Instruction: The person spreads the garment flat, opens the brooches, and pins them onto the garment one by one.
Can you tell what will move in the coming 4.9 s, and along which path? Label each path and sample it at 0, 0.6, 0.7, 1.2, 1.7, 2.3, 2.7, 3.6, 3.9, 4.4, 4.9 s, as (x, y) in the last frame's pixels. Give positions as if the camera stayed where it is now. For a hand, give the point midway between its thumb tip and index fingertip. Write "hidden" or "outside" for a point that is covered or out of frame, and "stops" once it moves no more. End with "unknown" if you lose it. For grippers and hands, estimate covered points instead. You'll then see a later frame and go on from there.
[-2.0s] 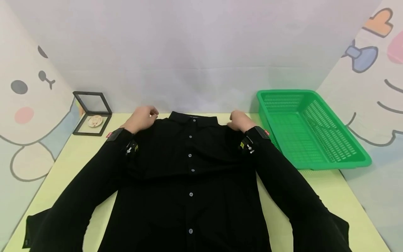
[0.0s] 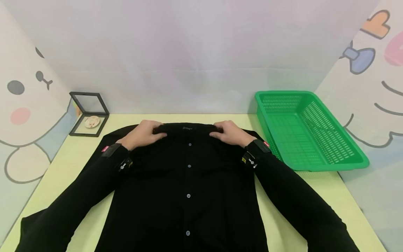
left hand: (167, 134) (164, 137) (164, 135) (167, 135) (157, 139) (126, 129) (136, 133) unknown
right hand: (216, 133) (219, 135) (218, 132) (218, 135) (230, 138) (250, 133) (253, 131) (247, 156) (223, 138) (213, 132) (210, 125)

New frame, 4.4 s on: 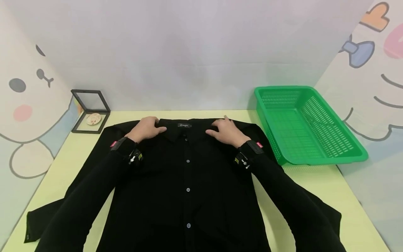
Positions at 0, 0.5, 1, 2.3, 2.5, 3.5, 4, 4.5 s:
left hand: (165, 125) (166, 120) (177, 133) (159, 158) (162, 171) (231, 237) (228, 242) (225, 241)
right hand: (212, 128) (209, 121) (200, 136) (210, 157) (211, 166) (218, 131) (230, 122) (225, 122)

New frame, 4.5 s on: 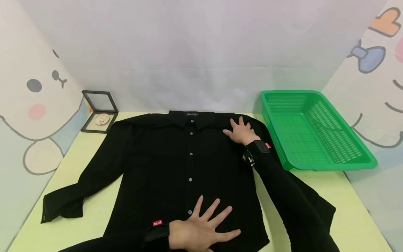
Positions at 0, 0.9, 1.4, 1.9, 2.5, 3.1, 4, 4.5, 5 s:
left hand: (230, 244) (229, 244) (231, 238) (232, 240) (232, 239) (232, 239) (228, 247) (236, 196) (246, 153)
right hand: (231, 125) (238, 137) (287, 181) (283, 190) (248, 138) (255, 139) (241, 128) (255, 136) (261, 138)

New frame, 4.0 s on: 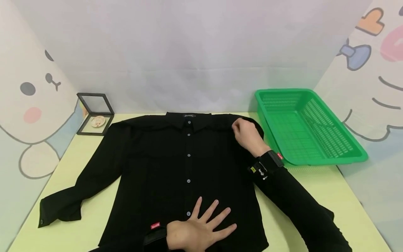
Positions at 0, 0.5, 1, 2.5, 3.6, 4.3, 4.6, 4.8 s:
left hand: (226, 243) (233, 193) (242, 151) (235, 141) unknown
right hand: (237, 126) (251, 134) (257, 136) unknown

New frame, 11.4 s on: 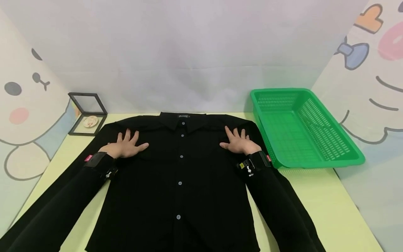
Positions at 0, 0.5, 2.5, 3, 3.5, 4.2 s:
right hand: (224, 134) (225, 132) (227, 135) (207, 129) (209, 124) (206, 119)

